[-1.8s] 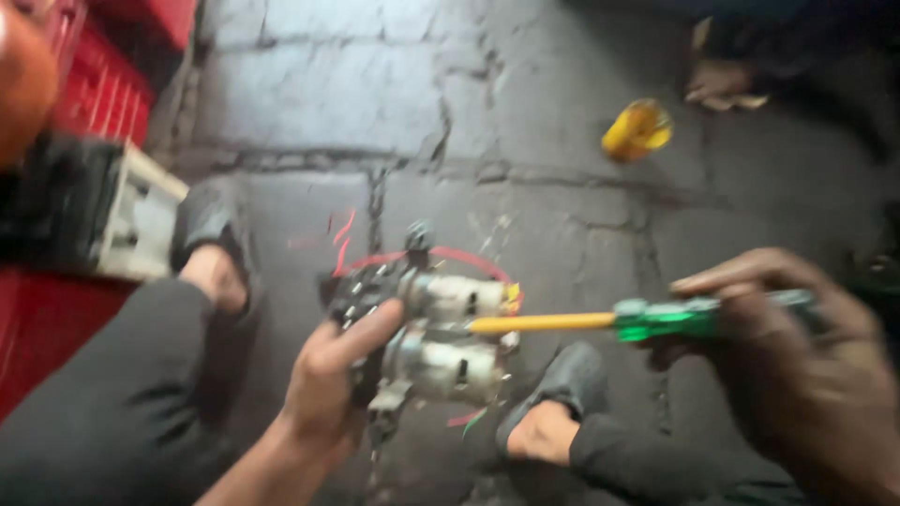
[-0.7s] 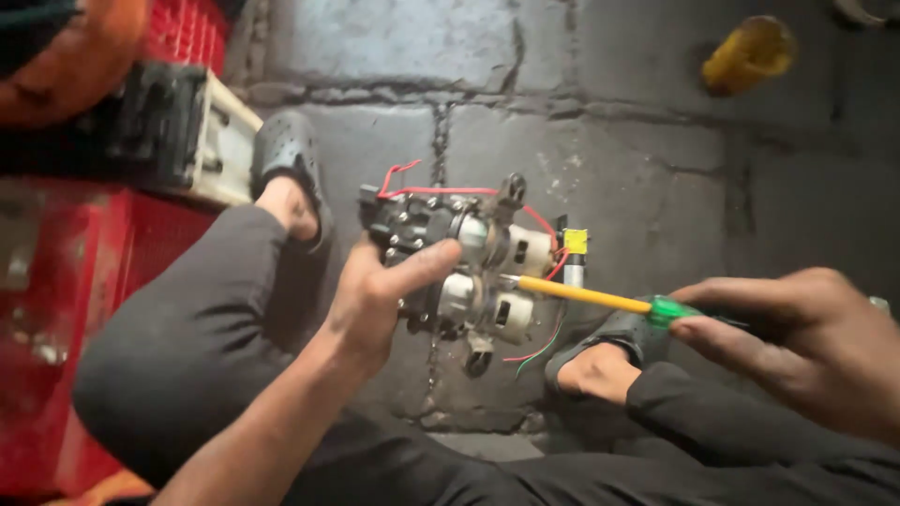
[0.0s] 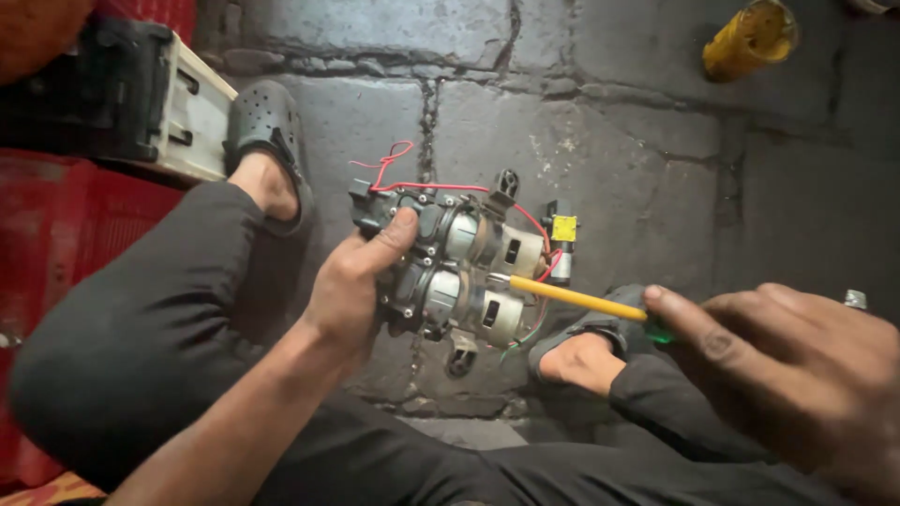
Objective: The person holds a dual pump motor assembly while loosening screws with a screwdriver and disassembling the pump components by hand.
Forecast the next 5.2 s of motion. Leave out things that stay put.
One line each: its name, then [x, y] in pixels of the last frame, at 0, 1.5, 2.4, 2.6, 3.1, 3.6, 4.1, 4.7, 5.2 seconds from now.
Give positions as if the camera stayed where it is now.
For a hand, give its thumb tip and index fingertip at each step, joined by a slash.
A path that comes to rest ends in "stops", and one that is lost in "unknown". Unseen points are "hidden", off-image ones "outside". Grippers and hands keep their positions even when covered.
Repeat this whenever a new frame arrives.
yellow screwdriver with green handle: [636, 313] [632, 340] [619, 318] [636, 321] [647, 315] [642, 314] [647, 335] [635, 326] [633, 334]
left hand: [407, 210]/[449, 229] [423, 223]/[446, 233] [433, 220]/[464, 233] [430, 210]/[458, 213] [423, 209]/[447, 207] [424, 213]/[443, 214] [420, 214]/[442, 214] stops
right hand: [679, 349]/[660, 294] [661, 359]/[628, 324] [648, 341]/[610, 298] [672, 343]/[626, 313] [690, 343]/[643, 300] [674, 321]/[638, 295] [673, 344]/[628, 311] [664, 348]/[631, 314] [669, 350]/[630, 311]

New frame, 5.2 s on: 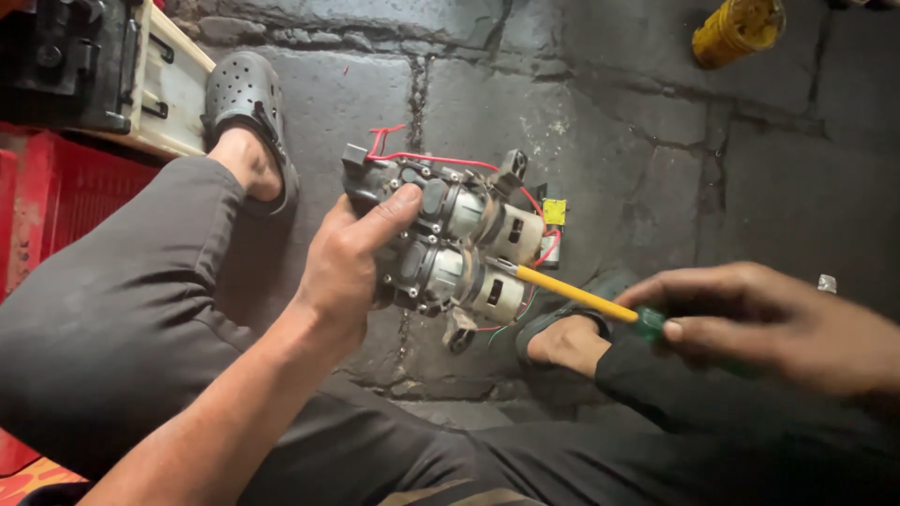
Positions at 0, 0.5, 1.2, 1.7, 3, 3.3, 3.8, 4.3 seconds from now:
dual pump motor assembly: [444, 243] [444, 244] [445, 248] [446, 238] [451, 235] [453, 222] [455, 215] [450, 208]
yellow screwdriver with green handle: [630, 316] [629, 287] [621, 296] [626, 291] [619, 305] [611, 293] [624, 280] [651, 294]
left hand: [409, 188]/[432, 192] [412, 193]/[440, 200] [416, 196]/[431, 194] [415, 187]/[419, 173] [419, 174]/[435, 172] [421, 152]/[438, 162] [412, 149]/[430, 148] [410, 140]/[430, 128]
right hand: [666, 332]/[627, 293] [635, 311]/[640, 288] [630, 313]/[632, 293] [634, 317]/[621, 286] [646, 337]/[605, 282] [645, 316]/[608, 269] [662, 320]/[648, 272] [667, 310]/[646, 274]

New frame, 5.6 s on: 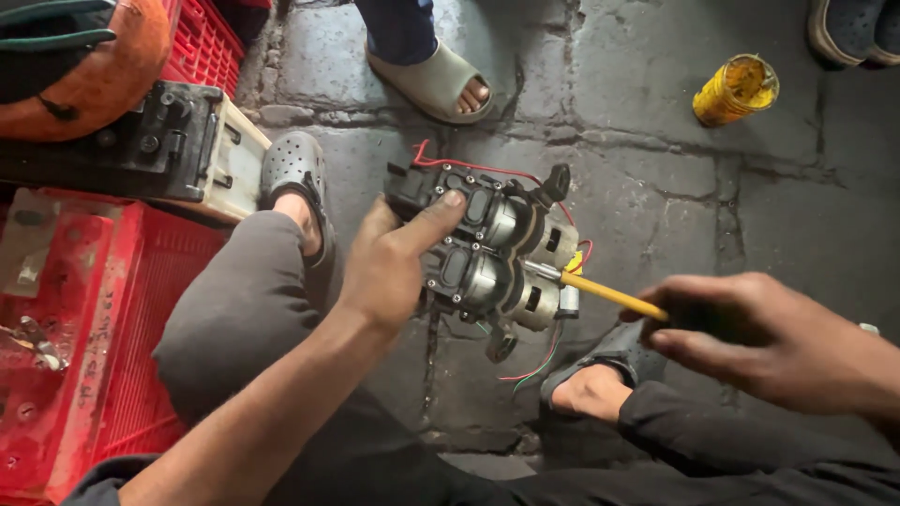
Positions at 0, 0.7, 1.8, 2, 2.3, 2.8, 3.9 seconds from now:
dual pump motor assembly: [481, 249] [489, 248] [487, 251] [486, 251] [488, 251] [510, 271] [509, 282]
yellow screwdriver with green handle: [652, 311] [655, 309] [651, 303] [675, 303] [764, 281] [581, 329] [568, 320]
left hand: [451, 197]/[457, 191] [454, 196]/[462, 194] [459, 200]/[466, 201] [459, 201]/[467, 200] [463, 200]/[471, 200] [495, 222]/[484, 218] [493, 233]/[502, 231]
right hand: [652, 342]/[644, 324] [660, 341]/[645, 300] [629, 313]/[633, 301] [655, 315]/[658, 300] [723, 293]/[740, 282] [583, 352]/[525, 284] [557, 368]/[546, 293]

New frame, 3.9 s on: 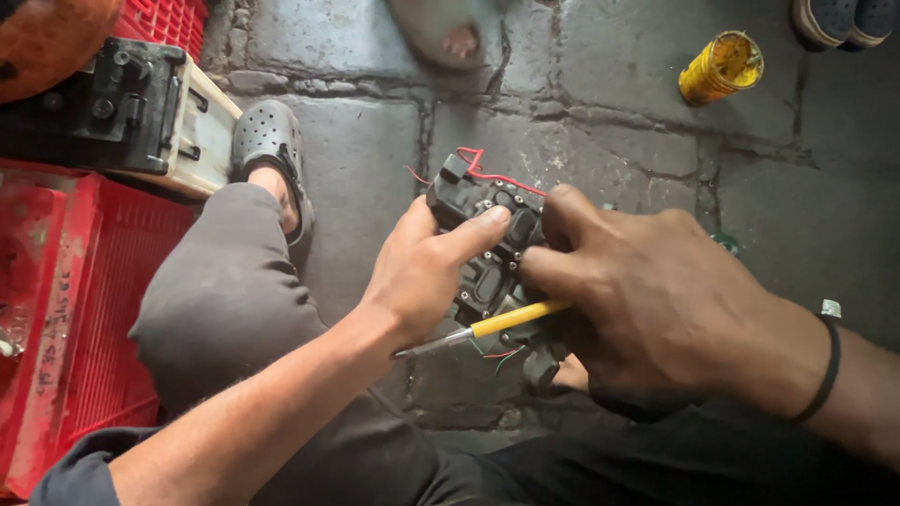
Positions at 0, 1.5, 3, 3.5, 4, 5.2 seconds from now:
dual pump motor assembly: [509, 263] [488, 237] [485, 235] [494, 246] [504, 259] [504, 269]
yellow screwdriver with green handle: [570, 302] [661, 284] [676, 284] [630, 294] [604, 303] [673, 256]
left hand: [494, 212]/[501, 211] [449, 185]/[459, 181] [451, 185]/[461, 177] [467, 196]/[458, 187] [490, 214]/[467, 196] [472, 206]/[495, 214]
right hand: [557, 350]/[548, 274] [653, 301]/[653, 281] [660, 305]/[667, 279] [587, 313]/[563, 264] [555, 344]/[530, 270] [589, 278]/[587, 186]

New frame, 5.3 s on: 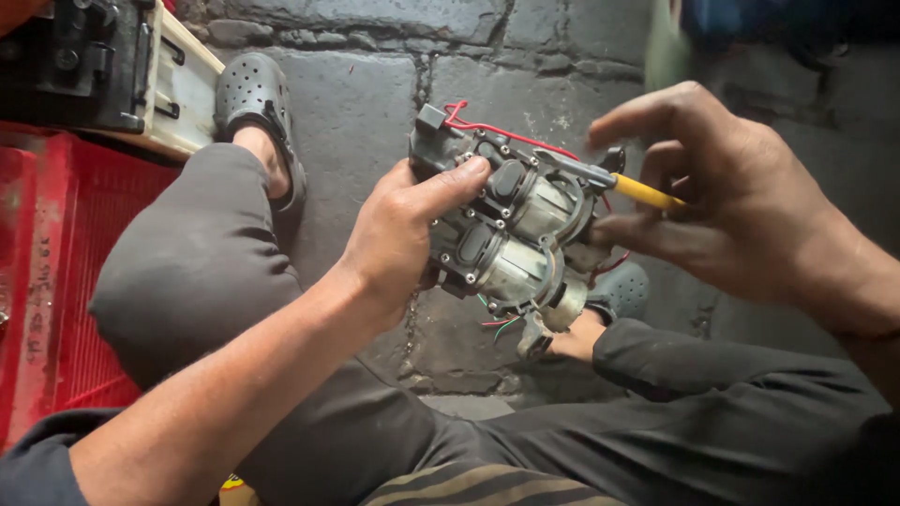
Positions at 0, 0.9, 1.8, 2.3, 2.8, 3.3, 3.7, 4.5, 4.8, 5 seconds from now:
dual pump motor assembly: [506, 228] [521, 259] [521, 271] [532, 255] [523, 242] [521, 240] [525, 241] [535, 258] [507, 219] [498, 201]
yellow screwdriver with green handle: [689, 209] [670, 190] [665, 200] [687, 252] [693, 240] [692, 234] [693, 222] [694, 214] [716, 251] [625, 306]
left hand: [475, 163]/[499, 173] [513, 203]/[497, 194] [521, 268]/[508, 213] [523, 305]/[527, 190] [534, 298]/[546, 233] [541, 291]/[545, 225] [541, 286]/[549, 219] [538, 273]/[546, 216] [512, 205]/[517, 201] [498, 178]/[509, 202]
right hand: [605, 234]/[598, 145] [622, 230]/[593, 183] [618, 245]/[587, 191] [622, 310]/[617, 218] [591, 274]/[644, 250] [604, 268]/[667, 253] [612, 251]/[663, 238] [610, 232]/[634, 191] [588, 271]/[615, 209] [537, 321]/[538, 244]

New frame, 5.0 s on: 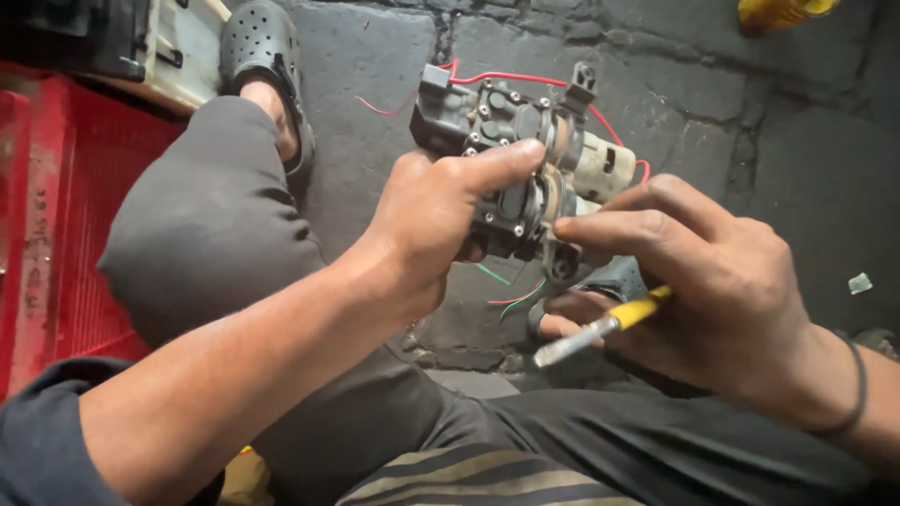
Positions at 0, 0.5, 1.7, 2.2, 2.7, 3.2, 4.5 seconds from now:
dual pump motor assembly: [527, 176] [515, 186] [512, 201] [514, 200] [540, 204] [545, 241] [438, 155]
yellow screwdriver with green handle: [661, 295] [673, 241] [654, 273] [641, 265] [688, 248] [721, 192] [765, 175]
left hand: [529, 150]/[536, 178] [508, 129]/[532, 180] [523, 137]/[535, 193] [522, 136]/[537, 196] [536, 169]/[547, 198] [509, 210]/[528, 202] [388, 130]/[441, 123]
right hand: [560, 306]/[570, 224] [578, 268]/[568, 205] [612, 273]/[555, 256] [579, 266]/[542, 236] [606, 275]/[618, 176] [641, 222]/[659, 135] [745, 207]/[744, 150]

